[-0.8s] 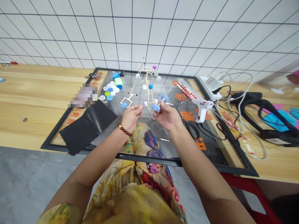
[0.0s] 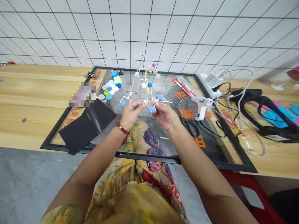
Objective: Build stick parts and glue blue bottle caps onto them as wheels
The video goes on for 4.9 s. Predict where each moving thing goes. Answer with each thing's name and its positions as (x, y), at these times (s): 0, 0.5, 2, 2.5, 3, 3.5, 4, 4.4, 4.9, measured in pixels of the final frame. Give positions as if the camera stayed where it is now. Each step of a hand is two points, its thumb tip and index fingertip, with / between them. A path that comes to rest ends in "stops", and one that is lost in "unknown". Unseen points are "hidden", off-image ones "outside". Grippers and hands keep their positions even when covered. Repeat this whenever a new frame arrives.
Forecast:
stick axle with two blue bottle caps: (155, 104) (156, 104) (155, 104) (149, 106) (148, 108) (147, 106) (149, 113) (150, 114) (153, 115)
left hand: (148, 105)/(146, 107) (152, 107)/(149, 107) (156, 115)/(150, 101) (152, 113)/(148, 95) (153, 112)/(151, 104) (152, 111)/(149, 102) (144, 108)/(148, 106) (146, 109)/(148, 109) (147, 114)/(149, 109)
right hand: (155, 103)/(156, 105) (155, 103)/(155, 105) (154, 102)/(155, 104) (148, 110)/(149, 111) (147, 110)/(149, 114) (146, 110)/(148, 113) (147, 112)/(148, 116) (149, 114)/(149, 116) (151, 114)/(151, 114)

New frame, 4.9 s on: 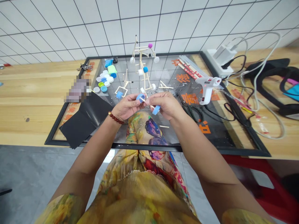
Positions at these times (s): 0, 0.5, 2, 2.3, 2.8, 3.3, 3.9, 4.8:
stick axle with two blue bottle caps: (148, 104) (148, 105) (145, 100) (145, 102) (145, 101) (145, 101) (146, 99) (145, 97)
left hand: (141, 103)/(144, 97) (143, 103)/(145, 98) (150, 108)/(148, 99) (150, 109)/(149, 99) (150, 107)/(150, 97) (150, 108)/(150, 97) (150, 104)/(150, 96) (153, 101)/(149, 95)

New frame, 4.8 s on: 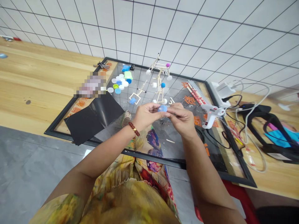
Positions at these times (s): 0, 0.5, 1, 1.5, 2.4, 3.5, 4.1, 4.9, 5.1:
stick axle with two blue bottle caps: (164, 110) (166, 111) (162, 110) (157, 109) (159, 108) (163, 115) (160, 116) (166, 115) (166, 115)
left hand: (172, 116)/(165, 109) (169, 117)/(165, 102) (165, 110)/(162, 109) (159, 103)/(157, 106) (159, 104)/(156, 108) (166, 115)/(164, 118) (165, 117)/(161, 119) (171, 118)/(168, 117) (170, 117)/(169, 114)
right hand: (164, 114)/(161, 113) (163, 112)/(162, 109) (162, 109)/(166, 109) (167, 106)/(166, 105) (158, 113)/(159, 105) (170, 109)/(165, 110) (166, 109)/(162, 112) (167, 116)/(166, 108) (168, 116)/(166, 108)

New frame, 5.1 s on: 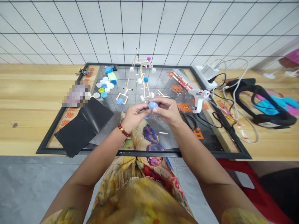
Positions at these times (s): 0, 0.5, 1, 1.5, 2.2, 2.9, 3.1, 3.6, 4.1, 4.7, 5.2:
stick axle with two blue bottle caps: (151, 110) (151, 110) (149, 109) (147, 110) (147, 110) (146, 108) (144, 109) (143, 107) (145, 99) (145, 102) (147, 112)
left hand: (154, 111)/(154, 108) (155, 111)/(154, 108) (154, 108)/(152, 106) (151, 106)/(150, 109) (152, 106)/(151, 109) (151, 105)/(148, 106) (149, 105)/(147, 107) (144, 97)/(145, 103) (142, 99)/(135, 97) (145, 107)/(137, 101) (145, 117)/(140, 111)
right hand: (151, 110)/(150, 103) (152, 107)/(150, 102) (155, 103)/(147, 98) (150, 104)/(146, 101) (148, 106)/(144, 102) (152, 103)/(144, 101) (157, 98)/(146, 99) (151, 101)/(147, 101) (150, 105)/(150, 95) (150, 113)/(152, 90) (151, 119)/(149, 109)

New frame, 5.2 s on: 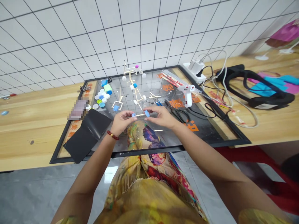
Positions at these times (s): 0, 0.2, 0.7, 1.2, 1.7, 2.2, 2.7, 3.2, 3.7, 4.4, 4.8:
stick axle with two blue bottle caps: (140, 114) (141, 115) (141, 118) (141, 118) (141, 119) (141, 118) (144, 116) (139, 104) (133, 107) (135, 104) (135, 105)
white hot glue gun: (187, 91) (187, 91) (187, 91) (187, 91) (187, 91) (187, 91) (187, 91) (188, 90) (189, 89) (163, 105) (163, 105)
left hand: (138, 119)/(134, 114) (138, 119)/(135, 114) (138, 122)/(135, 116) (137, 122)/(136, 116) (138, 125)/(136, 112) (137, 123)/(137, 117) (143, 119)/(146, 120) (143, 107)/(140, 106) (134, 104)/(134, 105) stops
right hand: (144, 120)/(142, 111) (144, 119)/(144, 111) (147, 121)/(145, 116) (148, 122)/(143, 117) (148, 125)/(143, 113) (148, 121)/(145, 116) (150, 115)/(150, 102) unknown

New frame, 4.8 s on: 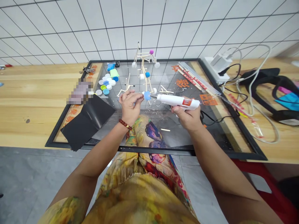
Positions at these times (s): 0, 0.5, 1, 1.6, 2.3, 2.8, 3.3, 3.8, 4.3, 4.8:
stick axle with two blue bottle caps: (144, 96) (145, 96) (144, 97) (145, 96) (137, 95) (137, 95) (137, 95) (144, 100) (145, 97) (147, 98)
white hot glue gun: (178, 101) (179, 101) (178, 102) (180, 103) (183, 104) (171, 109) (170, 109) (200, 87) (202, 90) (205, 91)
left hand: (142, 98)/(145, 99) (143, 99)/(146, 99) (143, 99)/(145, 99) (145, 98)/(145, 98) (137, 92)/(137, 94) (137, 93)/(136, 95) (138, 94)/(135, 95) (147, 98)/(143, 100) (146, 100)/(146, 99) (145, 101)/(147, 99)
right hand: (171, 109)/(174, 109) (172, 107)/(176, 110) (170, 108)/(175, 110) (172, 111)/(176, 112) (175, 111)/(172, 109) (162, 116)/(167, 114) (162, 117)/(168, 114) (189, 91)/(190, 91) (192, 91)/(197, 93) (202, 91)/(221, 76)

